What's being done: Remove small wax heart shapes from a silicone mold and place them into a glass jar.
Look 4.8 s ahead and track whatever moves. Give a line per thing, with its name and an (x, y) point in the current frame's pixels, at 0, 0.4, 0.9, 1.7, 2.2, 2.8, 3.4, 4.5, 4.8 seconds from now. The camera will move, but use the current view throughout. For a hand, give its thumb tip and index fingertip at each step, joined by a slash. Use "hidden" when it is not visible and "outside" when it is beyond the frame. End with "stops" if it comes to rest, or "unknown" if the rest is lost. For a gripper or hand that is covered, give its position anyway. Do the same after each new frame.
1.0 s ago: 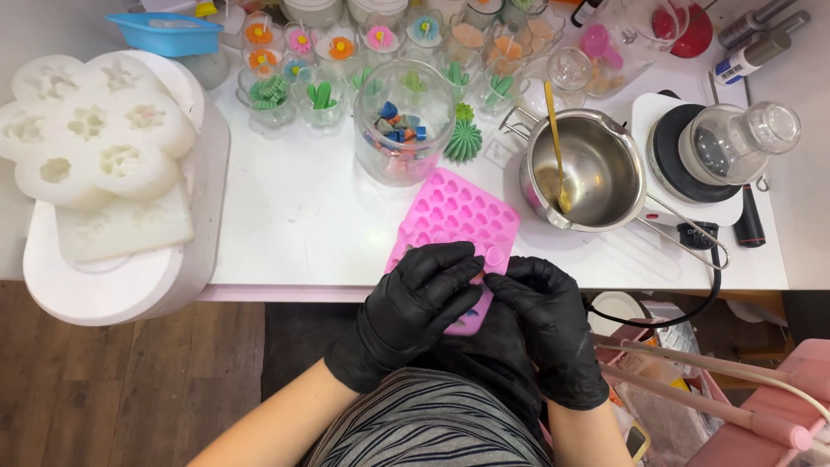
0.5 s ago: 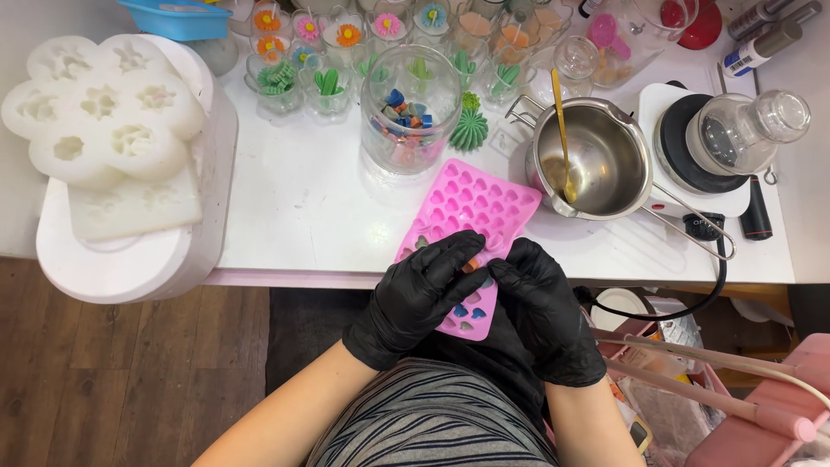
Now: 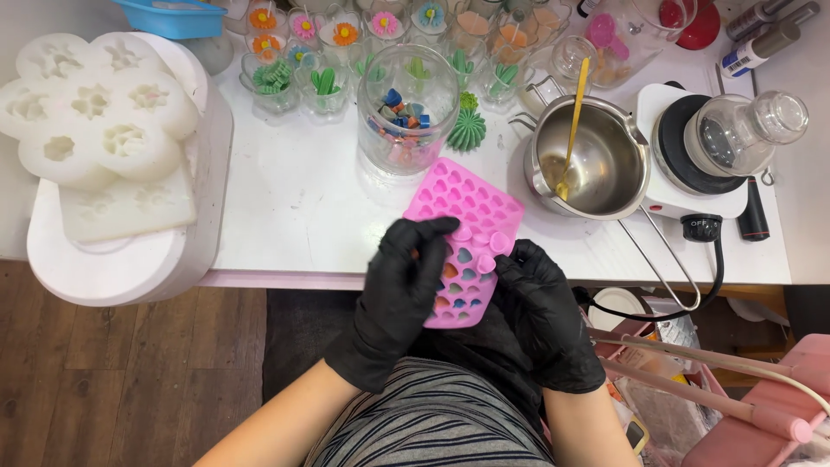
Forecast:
pink silicone heart mold: (460, 243) (468, 250) (447, 250) (460, 249) (464, 247) (463, 250) (461, 253) (463, 258) (455, 260)
pale blue wax heart: (464, 256) (452, 259) (405, 75) hidden hidden hidden hidden hidden hidden
left hand: (441, 245)/(449, 221) (472, 271)/(471, 235) (430, 90)/(410, 70) (443, 280)/(435, 238) (446, 266)/(437, 229) (429, 264)/(439, 228) (425, 256)/(424, 226) (425, 255)/(413, 221) (403, 234)/(409, 223)
right hand: (503, 265)/(499, 250) (502, 254)/(476, 235) (501, 258)/(481, 231) (467, 275)/(470, 237) (471, 264)/(467, 239) (463, 268)/(461, 234) (465, 262)/(458, 239) (480, 261)/(465, 247) (474, 264)/(456, 240)

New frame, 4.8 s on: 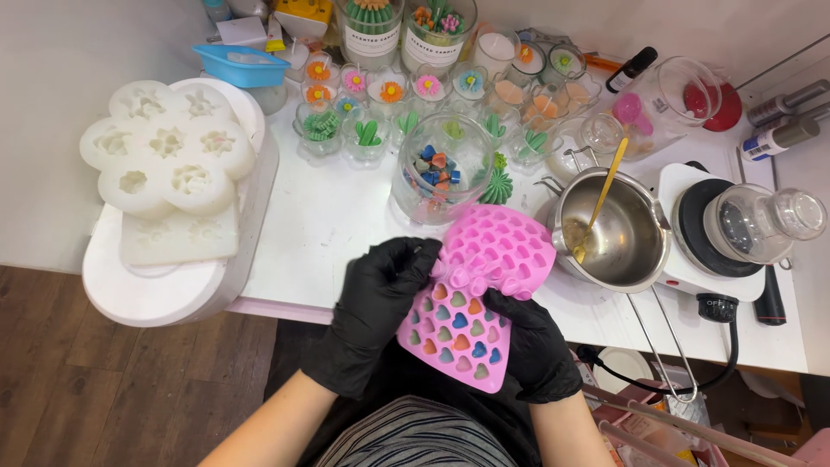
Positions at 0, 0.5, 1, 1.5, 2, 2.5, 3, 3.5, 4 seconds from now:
left hand: (430, 261)/(436, 251) (442, 203)/(424, 180) (444, 277)/(445, 260) (432, 283)/(427, 270) (436, 287)/(440, 262) (437, 281)/(444, 255) (459, 284)/(456, 247) (458, 285)/(459, 252) (456, 280)/(458, 245)
right hand: (494, 298)/(477, 272) (477, 309)/(485, 274) (503, 289)/(502, 253) (488, 300)/(498, 260) (498, 293)/(500, 269) (479, 297)/(480, 251) (479, 294)/(477, 249) (477, 292)/(483, 244) (485, 293)/(487, 257)

